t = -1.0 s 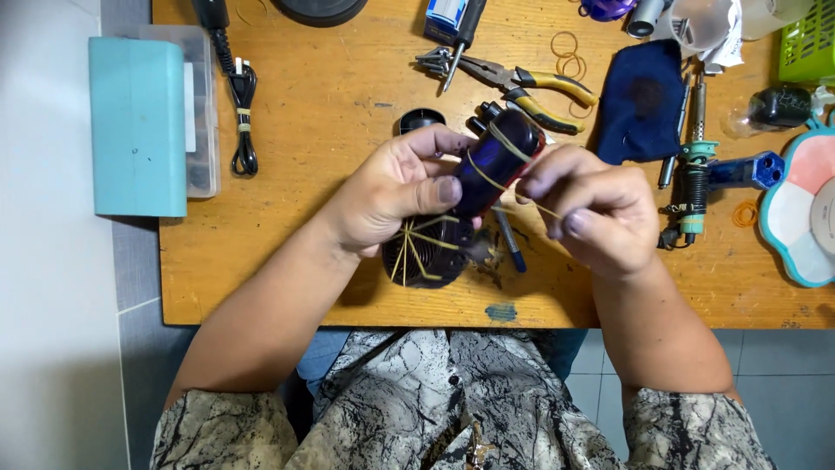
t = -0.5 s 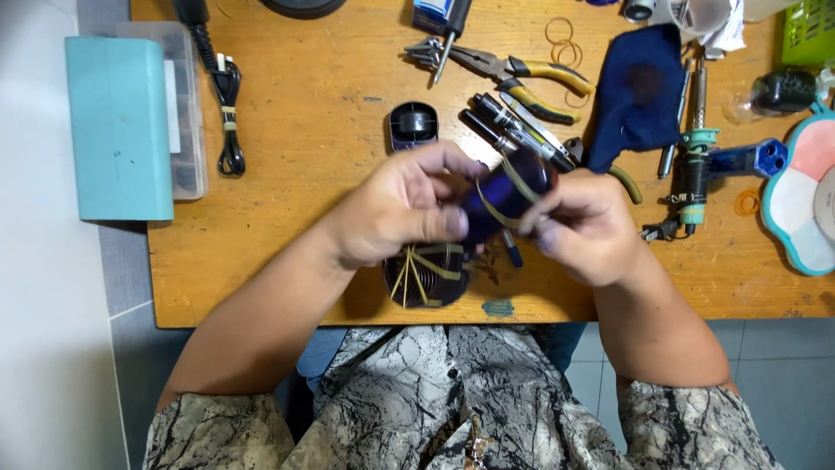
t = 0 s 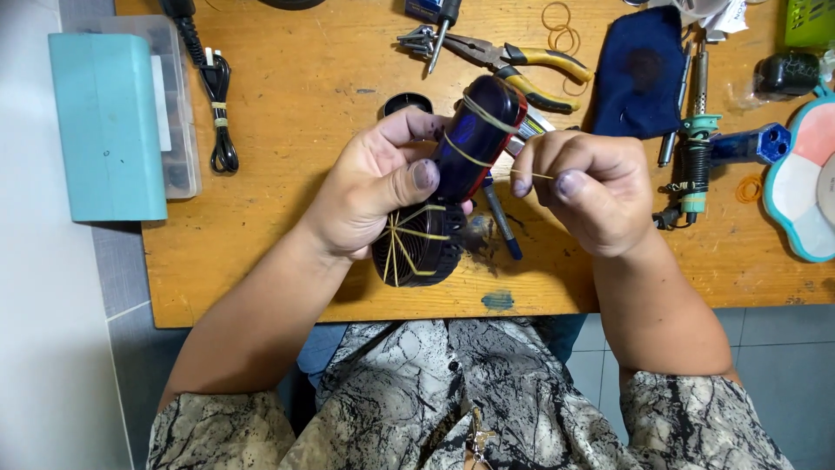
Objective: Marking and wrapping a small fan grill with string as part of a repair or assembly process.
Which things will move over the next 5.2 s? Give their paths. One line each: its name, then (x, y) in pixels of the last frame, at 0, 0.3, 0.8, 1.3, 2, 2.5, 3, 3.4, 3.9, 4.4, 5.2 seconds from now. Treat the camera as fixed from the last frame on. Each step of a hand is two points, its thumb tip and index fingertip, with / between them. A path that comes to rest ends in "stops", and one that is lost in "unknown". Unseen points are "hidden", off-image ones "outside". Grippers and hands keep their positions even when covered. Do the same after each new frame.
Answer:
small dark purple handheld fan: (451, 183) (462, 269) (449, 212) (441, 165) (447, 165) (452, 205) (442, 178) (440, 181) (436, 175) (430, 174) (433, 183)
tan rubber band string: (509, 170) (506, 239) (476, 186) (477, 153) (484, 153) (490, 193) (476, 176) (487, 198) (500, 197) (495, 197) (490, 193)
left hand: (434, 176)/(455, 134) (453, 282)/(488, 236) (470, 225)/(466, 177) (468, 171)/(452, 114) (457, 165)/(449, 109) (476, 182)/(493, 159) (460, 143)/(466, 121) (451, 159)/(466, 135) (445, 154)/(443, 127) (430, 152)/(429, 117) (425, 157)/(428, 140)
right hand: (557, 180)/(559, 204) (520, 202)/(545, 226) (509, 243)/(473, 182) (504, 173)/(489, 160) (514, 170)/(518, 166) (496, 218)/(498, 208) (487, 211)/(499, 206) (512, 337)/(509, 237) (537, 222)/(573, 240) (542, 224)/(577, 243) (537, 210)/(575, 232)

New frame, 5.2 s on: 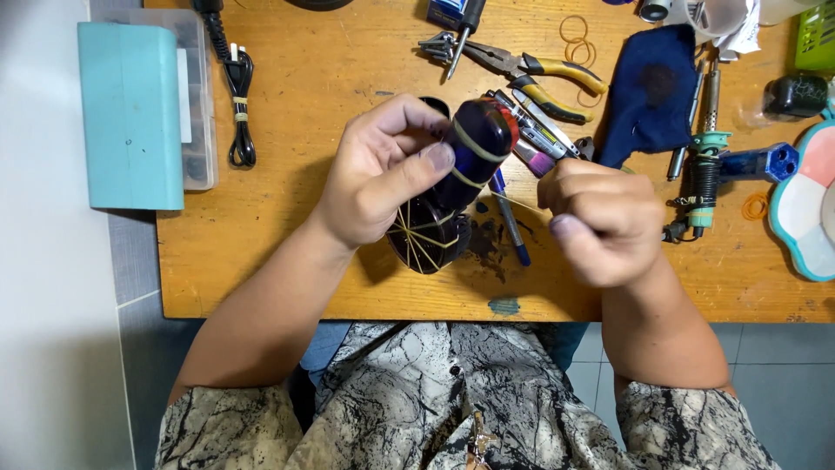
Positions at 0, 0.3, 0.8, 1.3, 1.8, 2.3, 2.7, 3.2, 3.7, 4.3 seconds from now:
small dark purple handheld fan: (455, 185) (473, 208) (491, 195) (476, 206) (479, 209) (479, 210) (476, 201) (477, 169) (477, 176) (472, 187)
tan rubber band string: (509, 198) (571, 191) (546, 162) (491, 198) (499, 198) (497, 209) (493, 205) (501, 185) (495, 176) (510, 212)
left hand: (449, 159)/(452, 144) (471, 227)/(468, 189) (496, 207)/(488, 189) (476, 236)/(484, 179) (485, 237)/(491, 179) (486, 235)/(511, 166) (477, 222)/(497, 175) (489, 195)/(494, 133) (499, 203)/(500, 131) (482, 171)/(503, 145)
right hand: (556, 217)/(590, 241) (642, 170)/(623, 194) (589, 211)/(531, 130) (519, 229)/(511, 162) (519, 231)/(492, 189) (520, 233)/(493, 196) (520, 240)/(497, 220) (511, 265)/(510, 202) (521, 229)/(509, 195) (536, 300)/(537, 278)

